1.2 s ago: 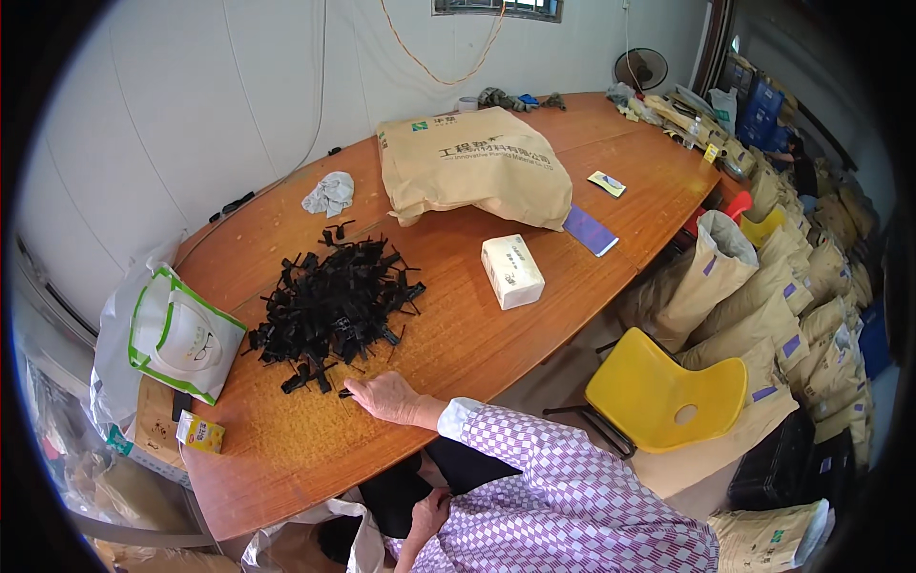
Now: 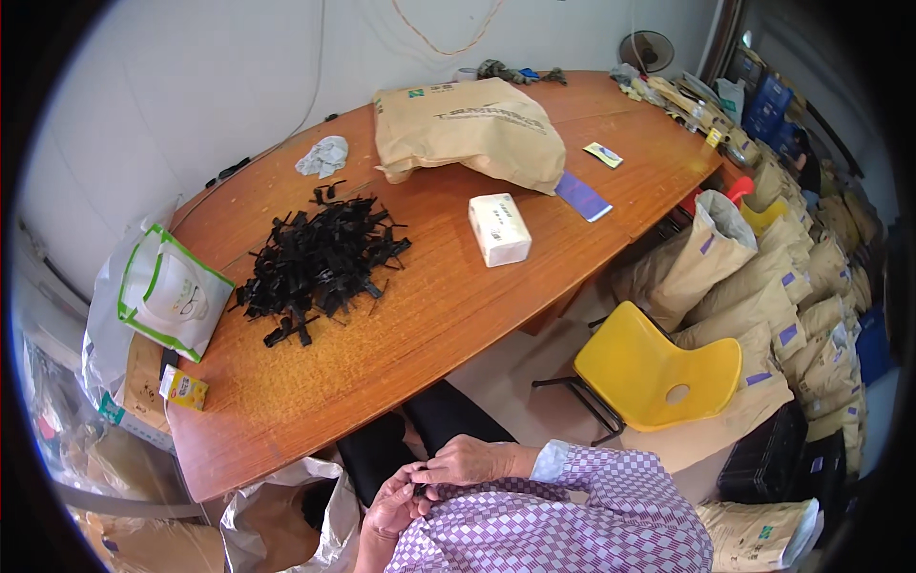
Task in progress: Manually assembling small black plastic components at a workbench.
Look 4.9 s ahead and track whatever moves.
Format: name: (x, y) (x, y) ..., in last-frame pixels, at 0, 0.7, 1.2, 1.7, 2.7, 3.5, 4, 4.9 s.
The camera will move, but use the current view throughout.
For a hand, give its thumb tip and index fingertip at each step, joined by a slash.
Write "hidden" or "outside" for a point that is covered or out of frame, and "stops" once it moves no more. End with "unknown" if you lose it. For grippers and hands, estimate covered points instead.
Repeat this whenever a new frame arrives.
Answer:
small black plastic part: (419, 490) (399, 463) (406, 470) (414, 473) (425, 471) (395, 458) (301, 494) hidden
small metal trimming blade: hidden hidden (415, 470) (421, 472) (430, 453) hidden hidden (413, 414)
left hand: (406, 485)/(420, 466) (412, 470)/(397, 451) (420, 474)/(403, 462) (421, 480)/(407, 465) (429, 483)/(426, 456) (399, 470)/(386, 445) (306, 503)/(294, 484) (381, 408)/(377, 389)
right hand: (436, 482)/(416, 476) (427, 463)/(422, 461) (421, 470)/(416, 468) (422, 476)/(415, 471) (429, 473)/(426, 467) (401, 461)/(388, 455) (348, 363)/(347, 342) (413, 419)/(411, 412)

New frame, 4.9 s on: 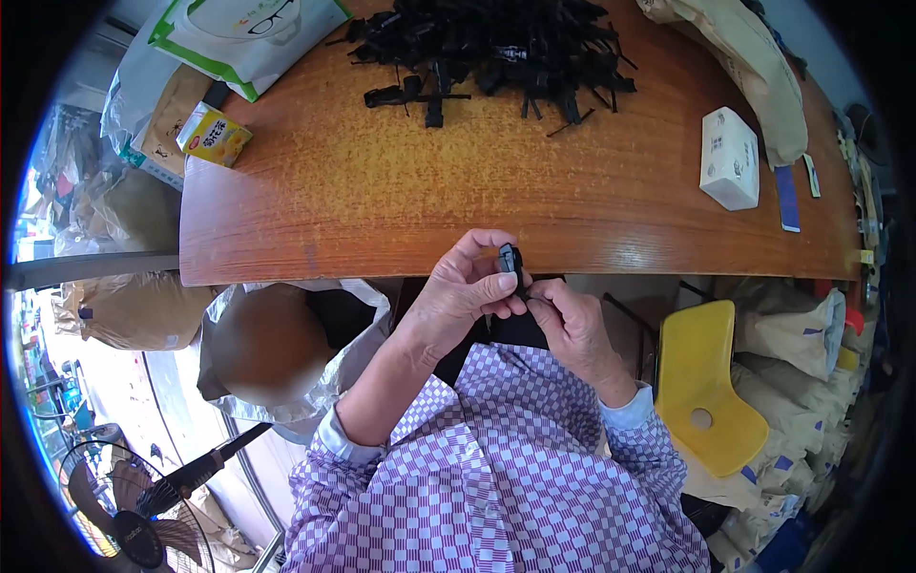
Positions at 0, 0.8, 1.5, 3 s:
small black plastic part: (511, 266) (501, 289) (497, 270) (472, 271)
small metal trimming blade: (535, 298) (511, 290) (566, 266) (479, 270)
left hand: (508, 275)/(510, 239) (503, 302)/(501, 273) (484, 268)/(497, 229) (470, 283)/(474, 244)
right hand: (531, 305)/(535, 294) (515, 296)/(507, 289) (545, 280)/(538, 268) (482, 274)/(467, 250)

